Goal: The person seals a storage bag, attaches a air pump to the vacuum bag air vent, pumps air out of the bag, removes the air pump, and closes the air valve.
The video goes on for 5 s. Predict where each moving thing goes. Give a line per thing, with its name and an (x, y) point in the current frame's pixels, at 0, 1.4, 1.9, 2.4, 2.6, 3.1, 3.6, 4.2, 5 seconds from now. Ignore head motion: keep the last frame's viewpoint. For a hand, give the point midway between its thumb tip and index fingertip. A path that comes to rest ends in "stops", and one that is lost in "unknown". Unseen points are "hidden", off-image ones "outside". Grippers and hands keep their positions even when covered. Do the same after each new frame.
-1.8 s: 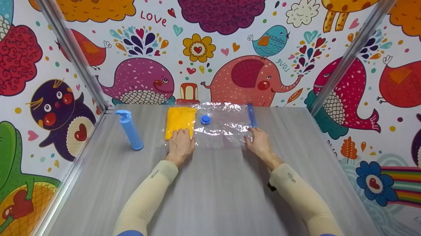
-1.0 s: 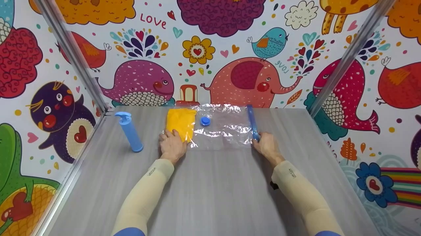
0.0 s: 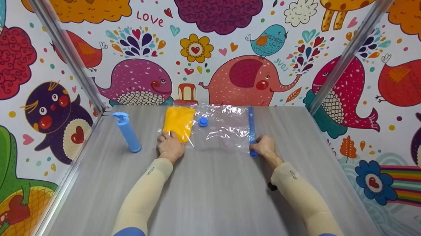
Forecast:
clear vacuum storage bag with yellow cloth: (209, 128) (207, 131) (205, 132) (206, 132) (206, 133) (205, 138) (206, 142) (208, 144) (204, 141)
left hand: (177, 140) (170, 138) (168, 138) (179, 141) (181, 141) (178, 144) (181, 150) (184, 154) (235, 169)
right hand: (253, 148) (246, 161) (243, 161) (247, 151) (246, 154) (245, 164) (250, 167) (251, 167) (243, 153)

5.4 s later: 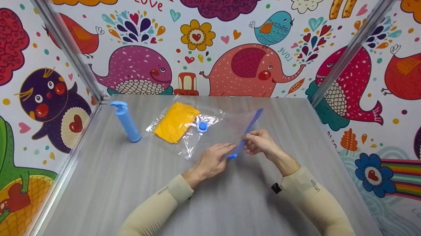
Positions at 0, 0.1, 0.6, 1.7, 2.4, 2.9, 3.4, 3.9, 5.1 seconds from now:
left hand: (234, 154) (233, 153) (224, 156) (227, 154) (228, 150) (229, 148) (226, 148) (226, 143) (226, 142)
right hand: (243, 143) (242, 143) (238, 140) (224, 149) (225, 146) (227, 144) (227, 143) stops

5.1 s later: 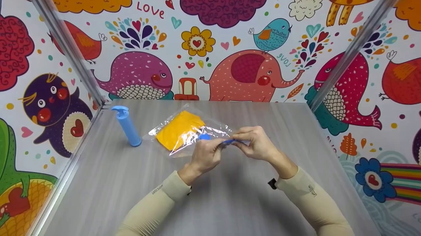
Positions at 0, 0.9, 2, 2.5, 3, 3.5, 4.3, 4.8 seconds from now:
right hand: (230, 145) (233, 143) (236, 141) (236, 141) (237, 141) stops

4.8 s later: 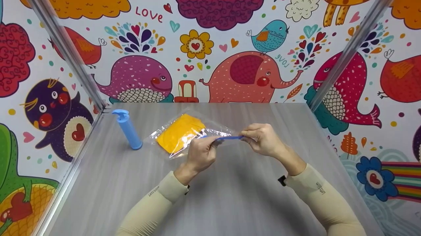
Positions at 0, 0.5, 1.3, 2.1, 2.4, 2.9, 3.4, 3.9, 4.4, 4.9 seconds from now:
right hand: (239, 140) (240, 139) (242, 139) (244, 139) (244, 138) (246, 137) stops

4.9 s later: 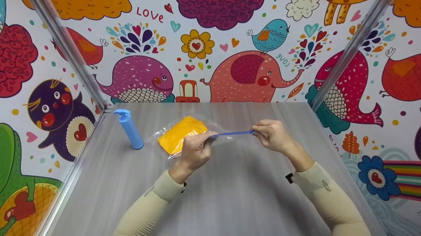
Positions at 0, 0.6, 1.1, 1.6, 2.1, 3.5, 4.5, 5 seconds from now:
left hand: (216, 140) (216, 139) (216, 138) (214, 138) (213, 137) (212, 135) (209, 134) (206, 134)
right hand: (250, 135) (252, 135) (253, 135) (253, 134) (255, 133) (256, 132) (259, 132) (262, 132)

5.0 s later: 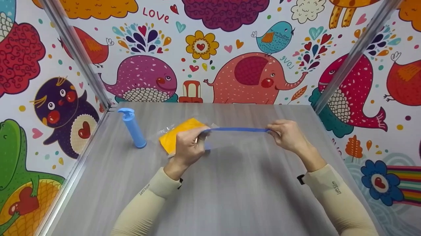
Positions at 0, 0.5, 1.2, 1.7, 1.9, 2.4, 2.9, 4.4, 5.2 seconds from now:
clear vacuum storage bag with yellow cloth: (209, 135) (209, 135) (207, 134) (207, 135) (207, 136) (208, 138) (207, 140) (215, 145) (218, 147)
left hand: (209, 134) (208, 133) (208, 134) (215, 137) (217, 139) (223, 144) (227, 148) (179, 137) (175, 152)
right hand: (264, 133) (265, 133) (266, 127) (255, 141) (251, 142) (247, 142) (244, 143) (255, 147) (265, 146)

